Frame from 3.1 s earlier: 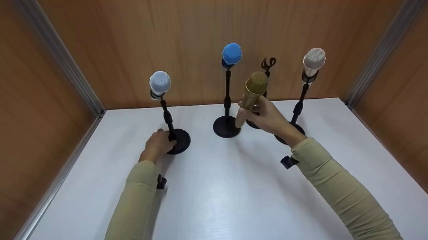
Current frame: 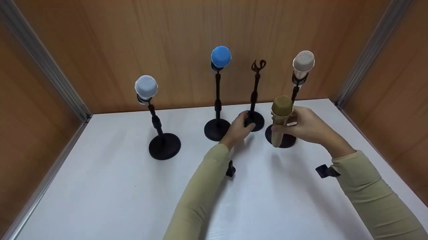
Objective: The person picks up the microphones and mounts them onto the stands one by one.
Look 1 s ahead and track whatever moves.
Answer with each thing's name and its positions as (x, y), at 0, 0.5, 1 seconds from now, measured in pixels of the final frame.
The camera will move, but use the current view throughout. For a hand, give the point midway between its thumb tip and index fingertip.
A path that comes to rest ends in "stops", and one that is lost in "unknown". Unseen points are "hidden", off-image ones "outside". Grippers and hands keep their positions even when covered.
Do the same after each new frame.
left hand: (247, 117) (249, 110) (250, 107)

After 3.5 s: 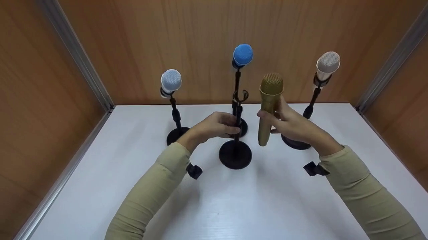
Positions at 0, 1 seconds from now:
gold microphone: (269, 105) (259, 94)
right hand: (258, 104) (238, 97)

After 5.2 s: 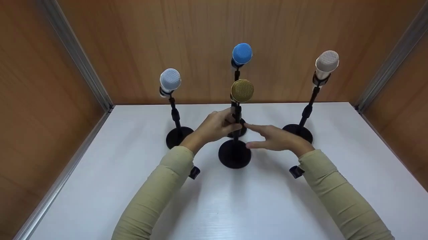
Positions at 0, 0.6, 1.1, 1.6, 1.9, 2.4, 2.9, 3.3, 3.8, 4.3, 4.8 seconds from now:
right hand: (243, 134) (234, 156) stops

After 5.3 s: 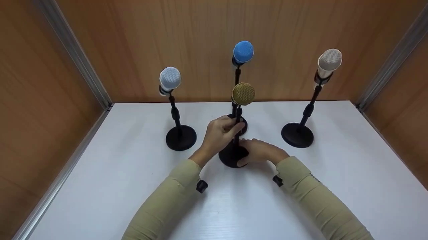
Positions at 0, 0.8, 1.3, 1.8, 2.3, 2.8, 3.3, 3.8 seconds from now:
gold microphone: (243, 96) (243, 87) (244, 82) stops
left hand: (241, 124) (240, 118) (241, 111) stops
right hand: (233, 154) (232, 152) (233, 153) (232, 152) (233, 129) stops

